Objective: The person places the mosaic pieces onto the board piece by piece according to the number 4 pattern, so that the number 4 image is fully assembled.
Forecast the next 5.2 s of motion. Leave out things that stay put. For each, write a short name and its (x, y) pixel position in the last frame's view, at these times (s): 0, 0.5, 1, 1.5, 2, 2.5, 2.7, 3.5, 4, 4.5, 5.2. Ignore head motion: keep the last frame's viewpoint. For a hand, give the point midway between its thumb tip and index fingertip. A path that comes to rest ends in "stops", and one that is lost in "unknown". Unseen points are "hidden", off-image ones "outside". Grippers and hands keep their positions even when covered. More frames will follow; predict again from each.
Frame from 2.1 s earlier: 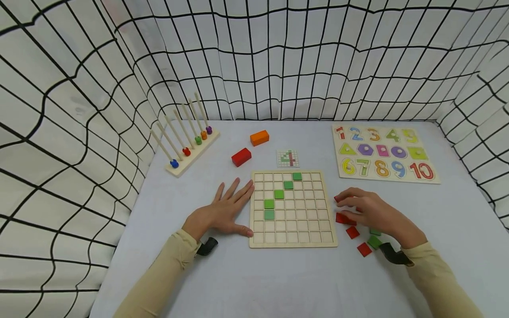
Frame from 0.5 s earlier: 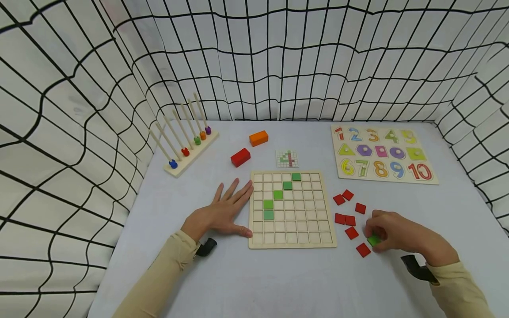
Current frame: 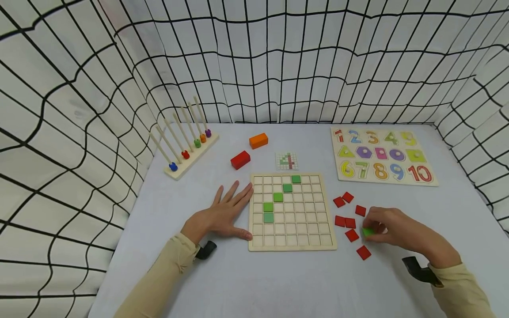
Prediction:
light green square tile: (368, 232) (358, 222) (352, 214) (335, 205) (315, 200) (292, 206) (286, 209) (279, 216) stops
right hand: (352, 238) (344, 227) (339, 219) (323, 211) (304, 205) (283, 209) (277, 212) (269, 222) (268, 222) (267, 222) (285, 220)

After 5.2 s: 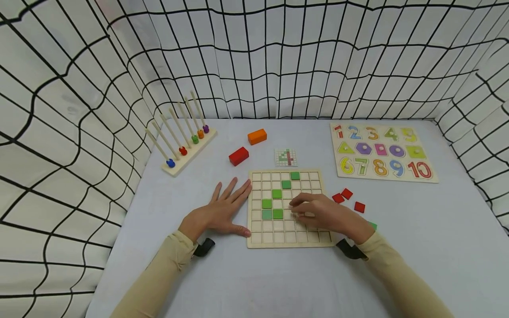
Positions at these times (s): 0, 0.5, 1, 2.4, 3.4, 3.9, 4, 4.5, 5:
darker green square tile: (372, 226) hidden hidden (370, 227) (358, 216) (346, 210) (343, 209) (327, 206) (312, 204)
right hand: (284, 218) (301, 217) (320, 218) (357, 232) (345, 221) (333, 215) (330, 214) (315, 210) (300, 208)

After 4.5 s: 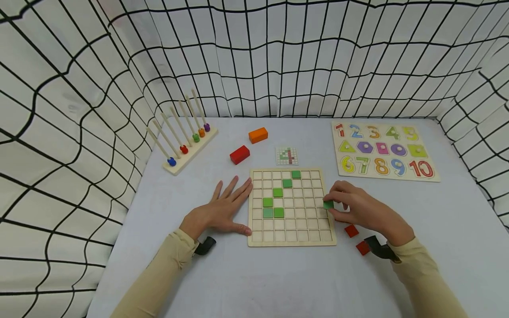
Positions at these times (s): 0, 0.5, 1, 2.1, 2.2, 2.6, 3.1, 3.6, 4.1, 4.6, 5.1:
darker green square tile: (328, 205) (313, 203) (297, 206) (289, 212) stops
right hand: (316, 209) (301, 207) (285, 209) (277, 216) (277, 215) (279, 216) (291, 213) (311, 208) (324, 208) (329, 202) (326, 200)

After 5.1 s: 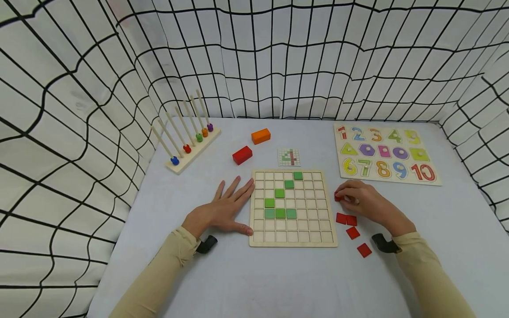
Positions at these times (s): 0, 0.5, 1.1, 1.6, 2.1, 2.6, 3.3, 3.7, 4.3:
red square tile: (339, 197) (330, 193) (314, 187) (300, 184) stops
right hand: (328, 201) (319, 196) (303, 193) (290, 188) (289, 188) (289, 189) (300, 190) (313, 189) (330, 196)

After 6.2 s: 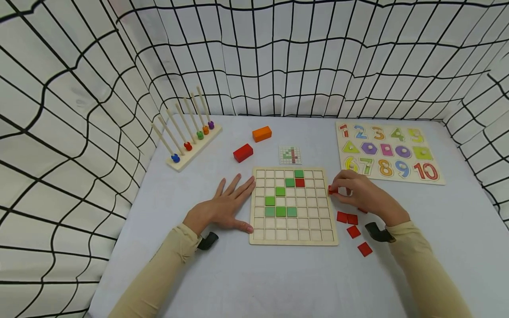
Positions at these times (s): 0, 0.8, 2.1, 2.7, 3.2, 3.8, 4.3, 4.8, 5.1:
red square tile: (333, 189) (315, 188) (300, 192) stops
right hand: (322, 196) (303, 194) (291, 198) (300, 199) (314, 203) (335, 205) (346, 211) (349, 213) (350, 213)

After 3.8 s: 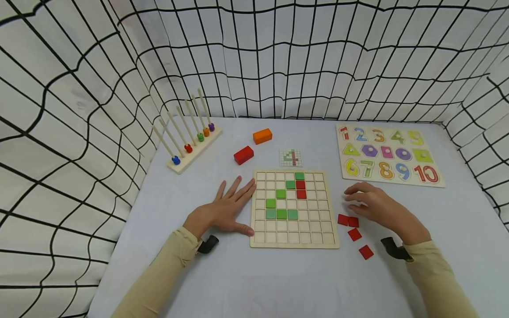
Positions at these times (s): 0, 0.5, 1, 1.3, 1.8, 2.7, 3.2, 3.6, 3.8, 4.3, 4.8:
red square tile: hidden (365, 209) (366, 210) (368, 210) (361, 207) (336, 200) (316, 198) (304, 203) stops
right hand: (336, 207) (347, 213) (350, 215) (351, 216) (345, 212) (322, 207) (303, 205) (293, 208) (292, 210) (293, 210) (296, 210)

